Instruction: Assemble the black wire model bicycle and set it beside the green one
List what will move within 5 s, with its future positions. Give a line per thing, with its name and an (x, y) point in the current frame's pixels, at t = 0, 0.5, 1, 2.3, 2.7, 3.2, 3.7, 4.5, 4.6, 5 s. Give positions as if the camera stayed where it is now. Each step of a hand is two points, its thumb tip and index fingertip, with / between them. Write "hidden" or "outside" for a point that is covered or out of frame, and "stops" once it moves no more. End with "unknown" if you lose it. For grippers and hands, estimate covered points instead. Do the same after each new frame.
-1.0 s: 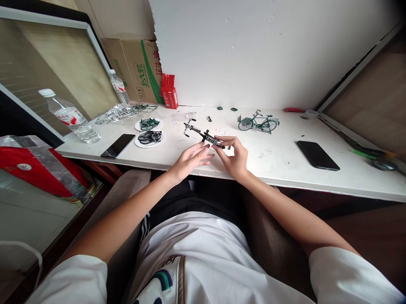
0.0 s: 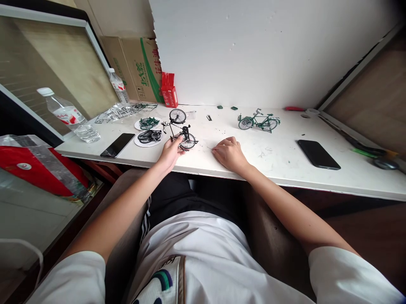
black wire model bicycle: (181, 131) (181, 130) (181, 129) (185, 130) (187, 130) (187, 132) (192, 133) stops
left hand: (186, 135)/(182, 138) (185, 137)/(183, 134) (188, 138)/(185, 131) (192, 140)/(190, 131) (200, 153)/(190, 133) (201, 155)/(191, 135) (204, 157)/(195, 144) (206, 159)/(200, 147) stops
right hand: (213, 151)/(213, 151) (215, 151)/(214, 152) (208, 151)/(209, 154) (204, 154)/(207, 158) (205, 153)/(207, 157) (205, 153)/(204, 154) (203, 154)/(203, 156) (203, 153)/(203, 156) (203, 153)/(203, 156) (204, 153)/(210, 146)

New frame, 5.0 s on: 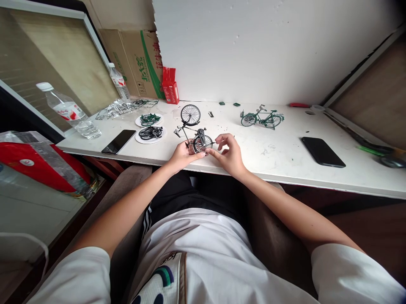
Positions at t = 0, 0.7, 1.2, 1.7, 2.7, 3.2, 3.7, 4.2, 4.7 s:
black wire model bicycle: (193, 131) (195, 132) (195, 132) (196, 132) (194, 131) (161, 111) (172, 119) (180, 122) (174, 120)
left hand: (207, 155)/(202, 143) (208, 157)/(203, 145) (208, 156)/(203, 145) (208, 155)/(203, 146) (206, 152)/(203, 146) (181, 131)/(174, 127) (186, 138)/(180, 134) (194, 141)/(189, 137) (194, 134)/(189, 129)
right hand: (206, 149)/(212, 143) (208, 149)/(207, 148) (208, 150)/(207, 149) (207, 150)/(207, 150) (209, 148)/(208, 148) (220, 136)/(219, 136) (199, 133)/(199, 133) (195, 122)/(197, 127) (189, 130)/(189, 131)

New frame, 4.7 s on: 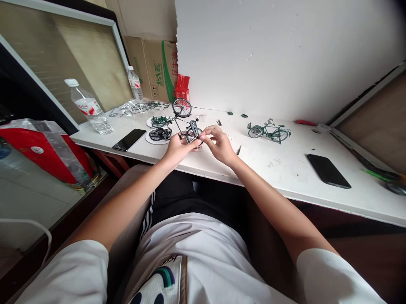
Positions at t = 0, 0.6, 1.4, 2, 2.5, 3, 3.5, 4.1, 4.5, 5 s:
black wire model bicycle: (187, 124) (185, 122) (187, 122) (191, 120) (194, 120) (192, 121) (189, 124) (189, 130) (190, 132) (186, 131)
small black screwdriver: (239, 150) (239, 150) (239, 150) (239, 150) (239, 150) (239, 150) (239, 150) (239, 150) (239, 150) (230, 148)
left hand: (205, 140)/(199, 135) (206, 140)/(199, 136) (206, 141)/(195, 137) (204, 143)/(195, 133) (206, 144)/(197, 133) (205, 145)/(197, 135) (206, 141)/(199, 138) (205, 143)/(200, 141) (203, 144)/(198, 145) (201, 146)/(194, 144)
right hand: (200, 135)/(199, 136) (202, 135)/(200, 137) (201, 138)/(201, 137) (202, 139)/(202, 137) (202, 140)/(202, 138) (202, 140)/(202, 139) (203, 139)/(203, 142) (208, 129)/(203, 139) (228, 143)/(241, 149) (233, 150)/(235, 151)

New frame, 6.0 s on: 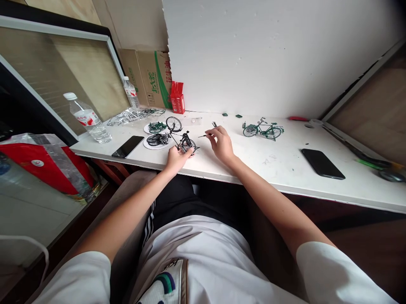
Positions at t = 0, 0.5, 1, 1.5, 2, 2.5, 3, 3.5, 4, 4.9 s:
small black screwdriver: (206, 135) (200, 141) (200, 141) (199, 142) (199, 143) (208, 145) (209, 148) stops
right hand: (209, 135)/(205, 135) (205, 137)/(201, 140) (204, 137)/(201, 140) (204, 138)/(200, 141) (203, 139)/(199, 143) (212, 145)/(210, 146) (218, 165)/(217, 162) (215, 166)/(214, 164) (213, 168)/(211, 165) (205, 158)/(203, 157)

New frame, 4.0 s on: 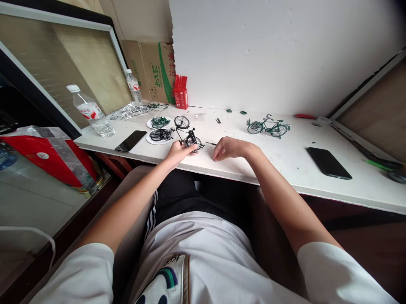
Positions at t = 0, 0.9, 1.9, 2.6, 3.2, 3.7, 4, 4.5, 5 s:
small black screwdriver: (213, 144) (213, 144) (213, 144) (213, 144) (213, 144) (213, 144) (213, 144) (213, 144) (208, 135)
right hand: (217, 164)/(215, 161) (208, 154)/(206, 154) (200, 146)/(201, 146) (200, 146)/(202, 144) (201, 146)/(201, 144) (201, 147)/(201, 145) (201, 146)/(202, 145) (219, 143)/(220, 144) (211, 136)/(213, 138)

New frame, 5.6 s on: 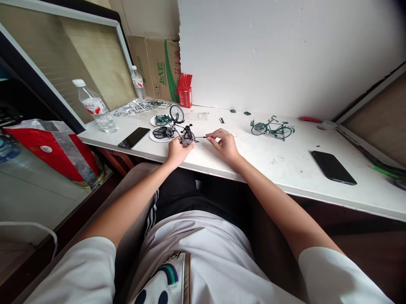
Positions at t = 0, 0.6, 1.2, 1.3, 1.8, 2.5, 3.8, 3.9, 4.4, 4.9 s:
black wire model bicycle: (181, 128) (182, 128) (183, 129) (183, 129) (185, 129) (186, 130) stops
right hand: (207, 137)/(205, 137) (206, 139)/(204, 140) (205, 139)/(204, 141) (205, 139)/(204, 141) (205, 139)/(209, 145) (205, 144)/(205, 144) (204, 143)/(207, 147) (205, 143)/(207, 147) (205, 143)/(205, 145) (203, 143)/(206, 151)

